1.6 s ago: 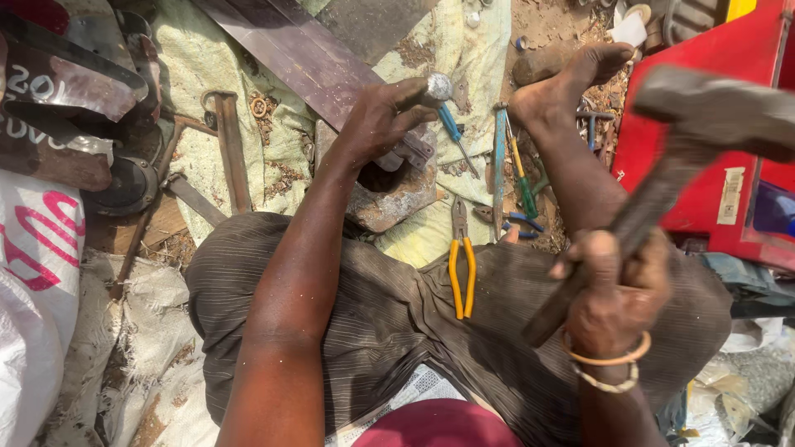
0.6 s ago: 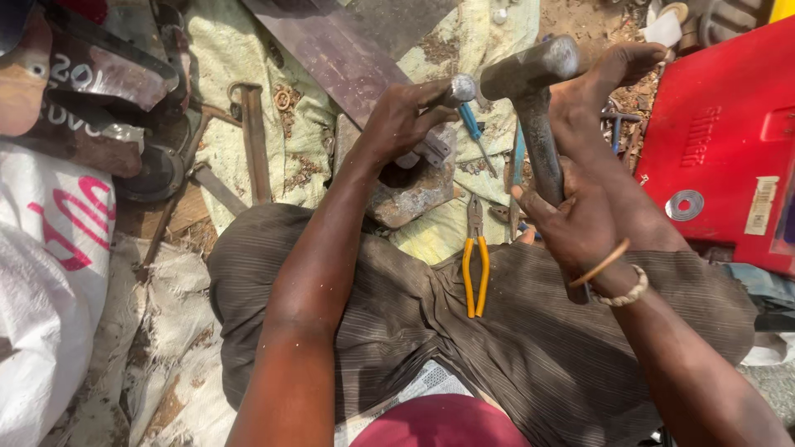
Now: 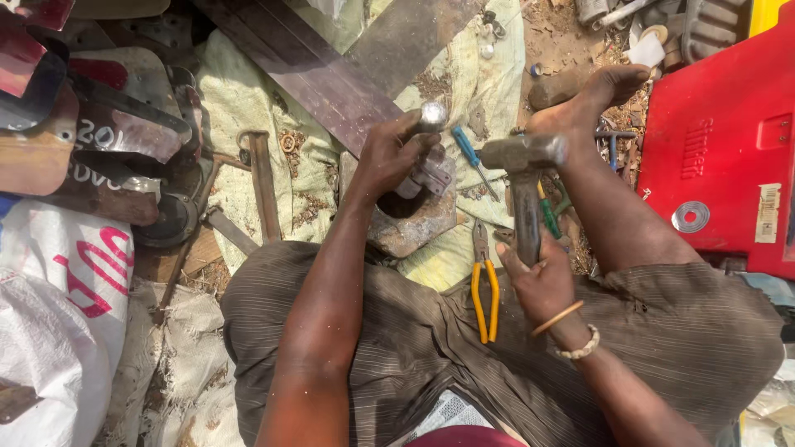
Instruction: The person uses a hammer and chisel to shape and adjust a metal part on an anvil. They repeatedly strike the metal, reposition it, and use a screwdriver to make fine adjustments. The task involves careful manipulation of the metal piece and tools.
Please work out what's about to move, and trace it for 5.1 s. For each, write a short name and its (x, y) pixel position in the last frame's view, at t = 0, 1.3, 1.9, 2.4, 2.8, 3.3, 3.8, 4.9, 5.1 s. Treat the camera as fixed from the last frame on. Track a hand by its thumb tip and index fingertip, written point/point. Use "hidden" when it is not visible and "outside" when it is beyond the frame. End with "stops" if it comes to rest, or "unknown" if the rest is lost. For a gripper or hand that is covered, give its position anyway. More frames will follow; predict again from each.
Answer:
steel hammer: (525, 199) (504, 229) (481, 226) (468, 300) (456, 308) stops
steel chisel: (429, 124) (446, 136) (444, 141) (428, 125) (504, 258) (434, 228) stops
purple metal fan blade: (317, 77) (317, 77) (317, 77) (317, 77) (317, 77) (317, 77) (319, 67) (276, 53) (279, 46)
small metal blade bracket: (431, 176) (431, 176) (431, 176) (431, 176) (431, 176) (431, 176) (431, 176) (408, 155) (422, 153)
left hand: (438, 119)/(440, 99) (459, 146)/(451, 139) (461, 142)/(456, 128) (442, 113)/(438, 102) (478, 259)/(474, 254) (369, 108)/(366, 109) (342, 96)/(341, 98) (354, 136)/(381, 70) (355, 123)/(387, 75)
right hand: (495, 239)/(508, 241) (481, 259)/(479, 268) (472, 250)/(473, 256) (459, 317)/(464, 329) (521, 237)/(523, 238) (484, 190)/(487, 191) (492, 202)/(492, 192) unknown

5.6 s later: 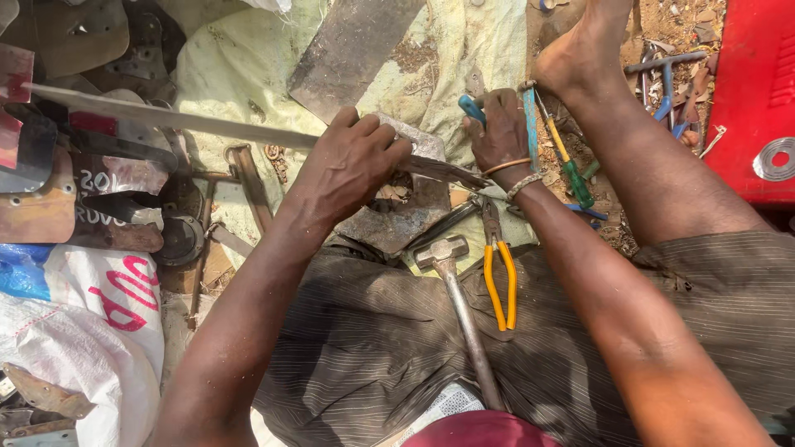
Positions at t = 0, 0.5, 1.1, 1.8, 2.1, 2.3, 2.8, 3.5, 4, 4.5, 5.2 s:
purple metal fan blade: (248, 132) (223, 269) (205, 276) (203, 270) (200, 275) (205, 274) (248, 277) (173, 323) (254, 445) hidden hidden
small metal blade bracket: (453, 173) (404, 166) (400, 169) (397, 163) (388, 166) (410, 225) (479, 211) outside hidden hidden hidden
blue-handled screwdriver: (473, 112) (452, 140) (443, 143) (431, 141) (443, 188) (452, 219) (464, 267) stops
rusty grey fan blade: (354, 50) (354, 50) (354, 50) (354, 50) (354, 50) (354, 50) (354, 50) (354, 50) (354, 50) (354, 50) (430, 17)
left hand: (384, 154)/(380, 152) (350, 169)/(344, 170) (353, 165)/(346, 167) (364, 160)/(347, 166) (370, 165)/(347, 164) (373, 163)/(351, 160) (380, 174)/(359, 174) (362, 167)/(361, 159) (404, 291)/(404, 283) outside (356, 64)/(350, 66)
right hand: (467, 119)/(480, 106) (450, 140)/(487, 96) (406, 150)/(451, 130) (406, 158)/(428, 142) (423, 148)/(439, 156) (435, 238)/(436, 222) (470, 233)/(492, 208) outside/(368, 361) (534, 358)/(525, 334) (510, 339)/(496, 323) (487, 331)/(485, 316)

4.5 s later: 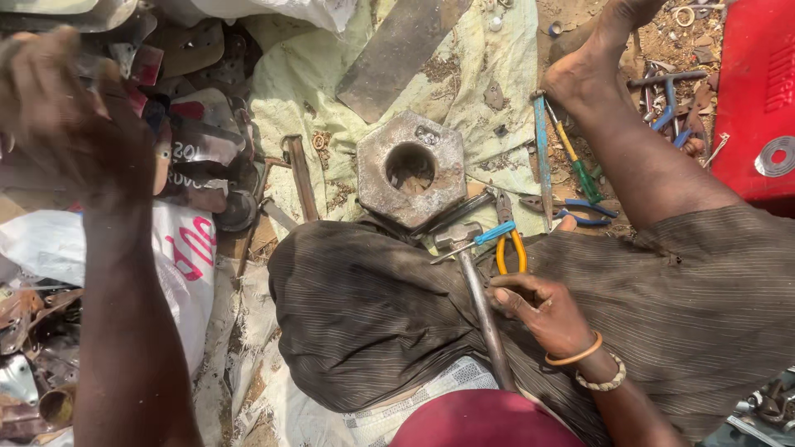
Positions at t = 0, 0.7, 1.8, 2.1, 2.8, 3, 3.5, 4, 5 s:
rusty grey fan blade: (404, 52) (435, 15) (366, 152) (326, 152) (280, 141) (282, 140) (288, 147) (284, 142) (284, 142)
left hand: (104, 44)/(97, 46) (372, 54)/(367, 54) (329, 162)/(300, 162) (315, 163)/(293, 160) (276, 156)/(238, 159) (276, 158)/(244, 161) (281, 160)/(250, 161) (338, 112)/(340, 109) (324, 111)/(340, 132)
right hand: (498, 290)/(488, 281) (478, 284)/(478, 275) (450, 200)/(459, 193) (448, 163)/(460, 164) (359, 102)/(359, 104) (359, 93)/(366, 99) (420, 92)/(420, 89) (589, 35)/(584, 59) (453, 109)/(457, 108)

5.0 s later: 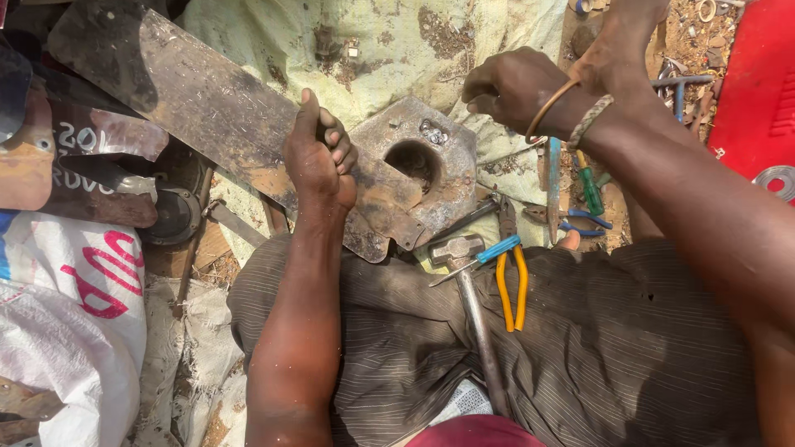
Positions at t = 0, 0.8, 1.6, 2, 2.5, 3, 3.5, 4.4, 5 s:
handful of small metal rivets: (434, 130) (434, 130) (406, 135) (392, 138) (389, 145) (385, 151) (381, 142) (376, 135) (375, 133)
left hand: (307, 100)/(327, 131) (367, 103)/(389, 124) (372, 101)/(381, 132) (386, 101)/(401, 120) (363, 96)/(373, 126) (368, 101)/(385, 123) (362, 97)/(392, 111) (354, 96)/(373, 115) (348, 88)/(375, 103)
right hand: (472, 108)/(474, 106) (423, 126)/(429, 121) (428, 144)/(432, 144) (427, 135)/(428, 135) (429, 136)/(426, 133) (427, 145)/(428, 139) (432, 125)/(428, 124) (426, 147)/(427, 144) (419, 112)/(421, 105)

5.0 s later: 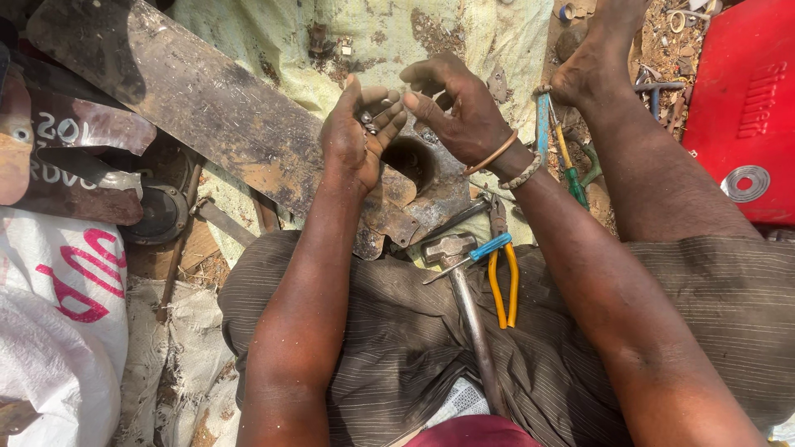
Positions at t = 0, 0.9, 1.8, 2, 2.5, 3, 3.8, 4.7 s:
handful of small metal rivets: (369, 124) (346, 114) hidden hidden (334, 121) (330, 114) (342, 109) (369, 132)
left hand: (344, 77)/(371, 93) (325, 71)/(341, 97) (226, 70)/(255, 105) (222, 73)/(252, 106) (308, 62)/(327, 90) (307, 64)/(318, 99) (325, 66)/(337, 100) (354, 70)/(370, 103)
right hand: (417, 103)/(419, 96) (430, 140)/(421, 134) (364, 118)/(367, 111) (332, 112)/(342, 104) (436, 84)/(436, 78) (458, 139)/(442, 138) (431, 130)/(438, 130) (427, 121)/(436, 116)

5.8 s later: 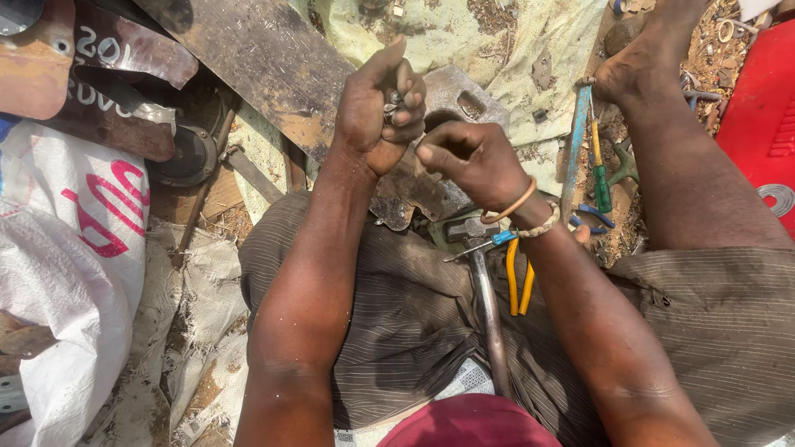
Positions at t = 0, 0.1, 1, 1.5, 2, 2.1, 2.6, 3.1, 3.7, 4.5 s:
handful of small metal rivets: (393, 104) (386, 104) (417, 115) (412, 100) (414, 102) (415, 103) (417, 105) (415, 108) (418, 104) (432, 115)
left hand: (393, 41)/(397, 86) (380, 36)/(384, 81) (425, 48)/(430, 97) (420, 43)/(421, 90) (434, 57)/(434, 98) (435, 55)/(435, 96) (412, 42)/(427, 84) (419, 51)/(427, 85) (420, 50)/(429, 86) (425, 54)/(444, 91)
right hand: (419, 153)/(420, 154) (392, 206)/(392, 198) (511, 66)/(513, 58) (482, 116)/(482, 105) (473, 110)/(473, 112) (471, 108)/(472, 111) (457, 91)/(461, 88) (498, 114)/(473, 119) (468, 111)/(469, 97) (479, 94)/(488, 72)

